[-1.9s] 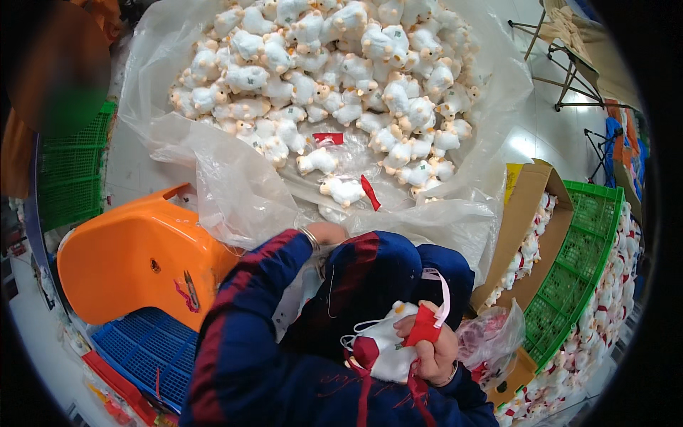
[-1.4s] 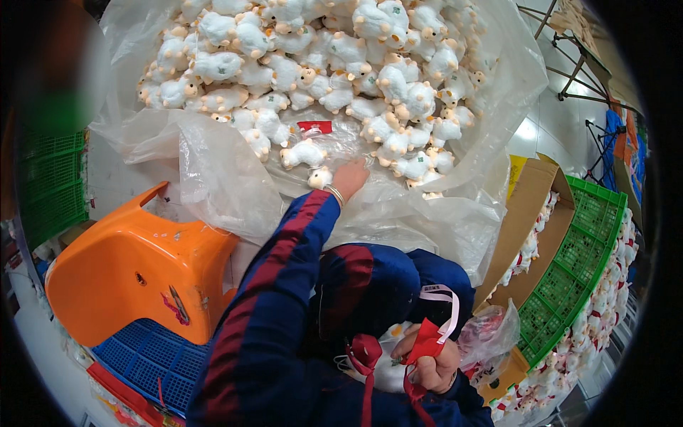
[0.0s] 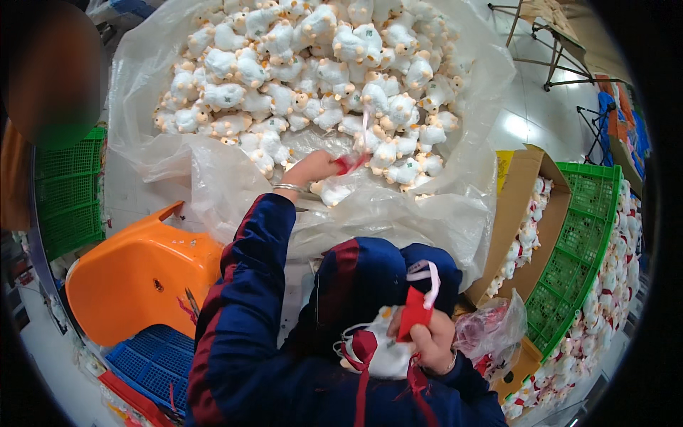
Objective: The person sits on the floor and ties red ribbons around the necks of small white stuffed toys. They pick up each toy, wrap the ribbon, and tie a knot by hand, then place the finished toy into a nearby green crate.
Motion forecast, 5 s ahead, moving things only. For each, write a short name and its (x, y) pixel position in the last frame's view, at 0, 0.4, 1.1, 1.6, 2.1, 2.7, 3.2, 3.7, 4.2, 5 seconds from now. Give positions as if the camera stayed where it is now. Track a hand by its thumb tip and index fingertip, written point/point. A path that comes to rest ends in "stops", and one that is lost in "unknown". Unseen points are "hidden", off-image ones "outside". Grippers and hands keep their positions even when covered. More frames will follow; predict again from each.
white plush alpaca toy: (384, 336) (384, 336) (384, 336) (384, 336) (384, 336) (384, 336) (370, 355) (411, 337) (366, 325) (399, 275)
red bib with pink ribbon: (414, 313) (472, 280) (451, 318) (426, 333) (457, 299) (457, 282) (397, 301) (380, 329) (363, 355) (367, 355)
red bib with pink ribbon: (357, 161) (412, 339) (469, 372) (427, 417) (419, 388) (366, 318) (368, 334) (458, 385) (427, 375) (445, 297)
red bib with pink ribbon: (339, 165) (363, 278) (365, 372) (350, 375) stops
left hand: (341, 155)/(336, 161) (382, 315)/(378, 307) (344, 389)/(347, 374) (357, 415)/(373, 404) (390, 350)/(389, 333) (340, 293)/(350, 282) (356, 304)/(362, 297) (401, 389)/(417, 362) (361, 369)/(370, 329) (406, 283)/(384, 272)
right hand: (410, 328)/(394, 327) (498, 290)/(477, 290) (477, 350)/(459, 337) (430, 387)/(427, 379) (466, 354)/(464, 352) (455, 349)/(449, 342) (396, 375)/(385, 368) (396, 374)/(420, 345) (386, 401)/(390, 387) (432, 283)/(429, 279)

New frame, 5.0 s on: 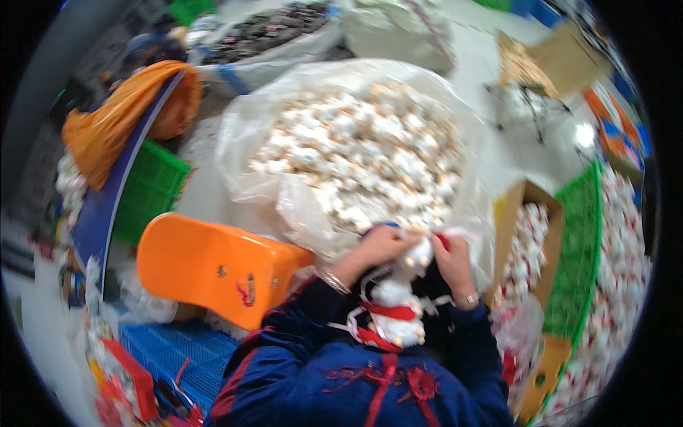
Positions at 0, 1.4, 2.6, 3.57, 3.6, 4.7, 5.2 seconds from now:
white plush alpaca toy: (414, 252) (424, 244) (418, 247) (411, 248) (410, 248) (426, 246) (430, 250)
red bib with pink ribbon: (441, 241) (413, 242) hidden hidden hidden hidden hidden
left hand: (416, 243)/(404, 249) (429, 251)/(413, 245) (426, 222)/(419, 221) (413, 229)/(413, 225) (413, 230)/(413, 225) (427, 227)/(426, 222) (436, 228)/(439, 229)
right hand: (432, 237)/(433, 243) (437, 240)/(440, 244) (430, 229)/(432, 229) (421, 225)/(425, 225) (421, 223)/(426, 223) (431, 226)/(429, 226) (438, 231)/(435, 234)

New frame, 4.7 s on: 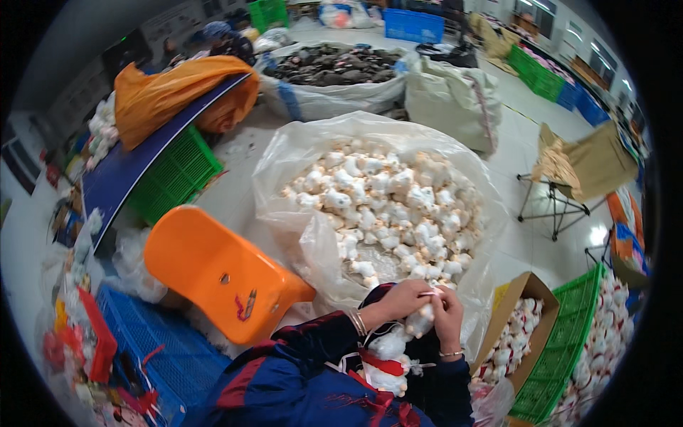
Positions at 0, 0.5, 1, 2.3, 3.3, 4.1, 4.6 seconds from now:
white plush alpaca toy: (424, 314) (426, 319) (422, 321) (417, 329) (420, 324) (432, 329) (432, 327)
left hand: (430, 297)/(429, 293) (438, 300)/(440, 301) (432, 306)/(436, 302) (429, 310)/(426, 312) (422, 307)/(423, 305) (437, 312)/(436, 310) (438, 309)/(437, 306)
right hand: (433, 297)/(432, 297) (439, 303)/(436, 305) (432, 305)/(431, 305) (425, 299)/(423, 299) (445, 298)/(446, 287) (448, 309)/(449, 310) (450, 305)/(450, 306)

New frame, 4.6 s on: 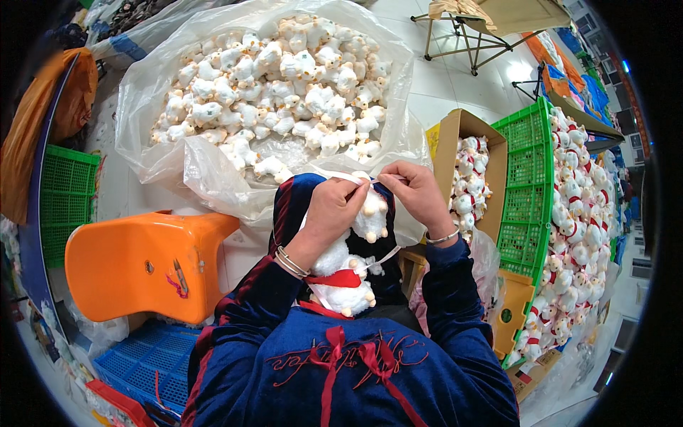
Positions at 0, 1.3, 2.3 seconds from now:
right hand: (380, 178)/(381, 178) (365, 192)/(366, 197) (367, 193)/(367, 192)

